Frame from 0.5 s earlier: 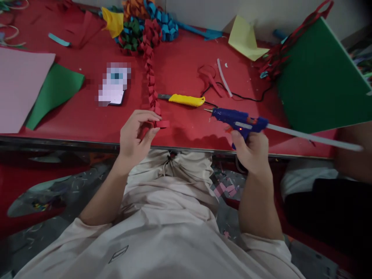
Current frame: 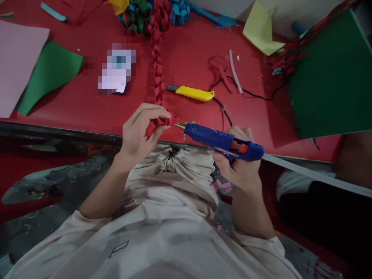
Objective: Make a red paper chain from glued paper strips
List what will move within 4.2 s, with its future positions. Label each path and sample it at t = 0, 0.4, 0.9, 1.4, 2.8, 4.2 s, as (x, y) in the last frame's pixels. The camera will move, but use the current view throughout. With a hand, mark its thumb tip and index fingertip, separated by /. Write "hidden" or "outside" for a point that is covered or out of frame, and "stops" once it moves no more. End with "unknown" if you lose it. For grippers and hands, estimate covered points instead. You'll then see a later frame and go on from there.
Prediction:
blue hot glue gun: (226, 144) (222, 143) (224, 143) (222, 145) (224, 144) (262, 126)
red paper chain: (158, 71) (161, 69) (165, 70) (167, 71) (168, 70) (161, 76)
left hand: (170, 125)/(172, 120) (172, 127)/(175, 121) (175, 128)/(176, 120) (177, 129)/(177, 121) (177, 128)/(177, 120) (167, 132)/(167, 126)
right hand: (211, 152)/(220, 153) (206, 150)/(218, 152) (204, 154)/(217, 152) (204, 154)/(215, 152) (210, 153)/(217, 152) (170, 136)/(174, 124)

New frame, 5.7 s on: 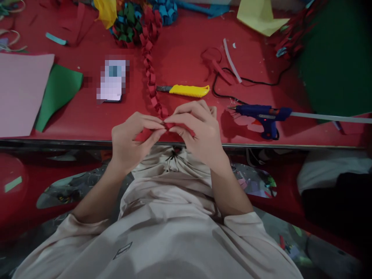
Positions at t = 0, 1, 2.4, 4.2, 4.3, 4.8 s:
red paper chain: (150, 71) (162, 75) (153, 71) (157, 76) stops
left hand: (166, 134)/(164, 129) (175, 139)/(158, 129) (164, 130)/(146, 130) (153, 131)/(128, 136) (156, 133)/(128, 137) (139, 123)/(112, 133)
right hand: (171, 125)/(165, 122) (183, 135)/(172, 131) (173, 135)/(164, 125) (170, 125)/(167, 114) (162, 126)/(158, 116) (224, 111)/(217, 110)

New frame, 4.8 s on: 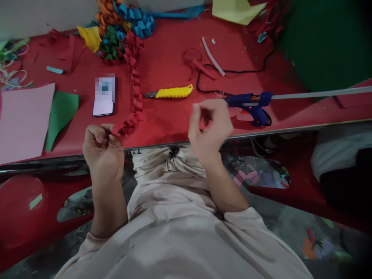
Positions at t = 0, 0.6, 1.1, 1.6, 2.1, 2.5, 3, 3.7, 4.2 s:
red paper chain: (137, 87) (119, 89) (122, 86) (120, 85) (104, 42) (123, 68) (127, 84) (130, 83) (126, 80)
red paper strip: hidden hidden hidden hidden hidden (188, 53) (193, 126) (175, 128) (165, 129)
left hand: (124, 131)/(103, 143) (122, 126)/(117, 127) (145, 137)/(143, 129) (150, 136)/(147, 119) (98, 60)/(87, 17) (142, 112)/(148, 106) (152, 136)/(154, 123) (162, 133)/(153, 118) (148, 129)/(148, 119)
right hand: (197, 108)/(194, 108) (199, 95)/(180, 88) (150, 133)/(156, 136) (136, 134)/(152, 139) (194, 79)/(189, 82) (186, 63)/(182, 71) (188, 129)/(186, 119) (181, 128)/(181, 119) (178, 129)/(171, 120)

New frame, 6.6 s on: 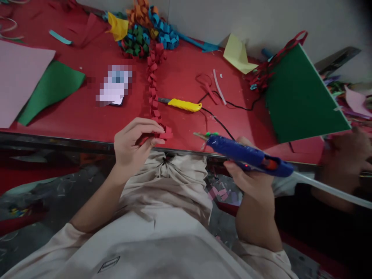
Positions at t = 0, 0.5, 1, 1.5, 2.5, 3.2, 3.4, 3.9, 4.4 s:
blue hot glue gun: (249, 157) (217, 158) (214, 156) (214, 155) (213, 156) (213, 156) (213, 156) (236, 132) (235, 131)
red paper chain: (153, 90) (154, 91) (154, 92) (156, 92) (157, 92) (157, 92) (157, 92) (161, 91) (165, 90)
right hand: (221, 159)/(229, 160) (199, 162)/(209, 161) (197, 160)/(208, 160) (197, 161)/(209, 159) (198, 161)/(209, 161) (197, 160)/(208, 160) (197, 161)/(206, 158) (227, 137)/(227, 135) (209, 161)/(215, 159)

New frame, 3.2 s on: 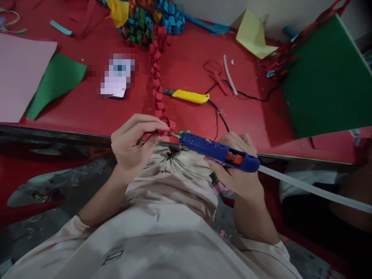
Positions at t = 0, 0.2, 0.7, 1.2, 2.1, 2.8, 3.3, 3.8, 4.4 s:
blue hot glue gun: (220, 152) (220, 152) (247, 125) stops
red paper chain: (157, 81) (157, 80) (161, 79) (166, 77) (149, 79) (153, 80) (156, 78) (168, 77) (165, 77)
red paper strip: (163, 133) (164, 132) (161, 128) (162, 128) (148, 125) (157, 126) (161, 125) (162, 133) (166, 134)
left hand: (167, 131)/(170, 128) (167, 131)/(168, 128) (164, 128)/(164, 124) (164, 127)/(160, 125) (153, 133)/(135, 118) (152, 130)/(156, 128) (157, 131)/(144, 127) (161, 137)/(167, 125) (164, 138)/(167, 127)
right hand: (202, 156)/(214, 157) (202, 157)/(212, 154) (236, 132)/(237, 129) (215, 158)/(223, 155) (157, 128)/(157, 126) (160, 127)/(158, 123) (161, 133)/(162, 130) (165, 139)/(166, 140) (163, 140)/(167, 142)

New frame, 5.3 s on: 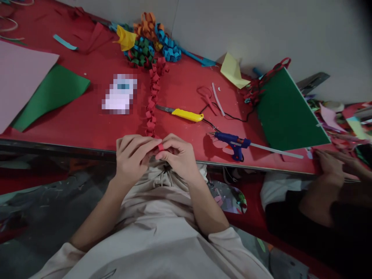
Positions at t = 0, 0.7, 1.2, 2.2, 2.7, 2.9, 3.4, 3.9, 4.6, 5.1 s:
red paper chain: (153, 101) (156, 99) (158, 100) (156, 101) (158, 94) (165, 83) (197, 88) (190, 102) (193, 105) (191, 101)
red paper strip: (209, 103) (209, 103) (209, 103) (210, 103) (218, 74) (242, 54) (210, 144) (189, 147) (205, 149) (195, 160)
left hand: (155, 148)/(162, 141) (158, 150)/(158, 137) (156, 148)/(156, 145) (140, 141)/(144, 146) (143, 127)/(149, 132) (158, 88)/(161, 90) (200, 123)/(195, 124) (182, 143)/(177, 146) (190, 155)/(188, 138) (188, 180)/(198, 179)
right hand: (151, 155)/(160, 156) (159, 150)/(160, 150) (161, 149)/(155, 149) (213, 98)/(219, 98) (219, 76)/(215, 71) (254, 52)/(250, 18) (232, 150)/(232, 151) (206, 151)/(209, 153) (225, 161)/(223, 161) (215, 150)/(214, 144)

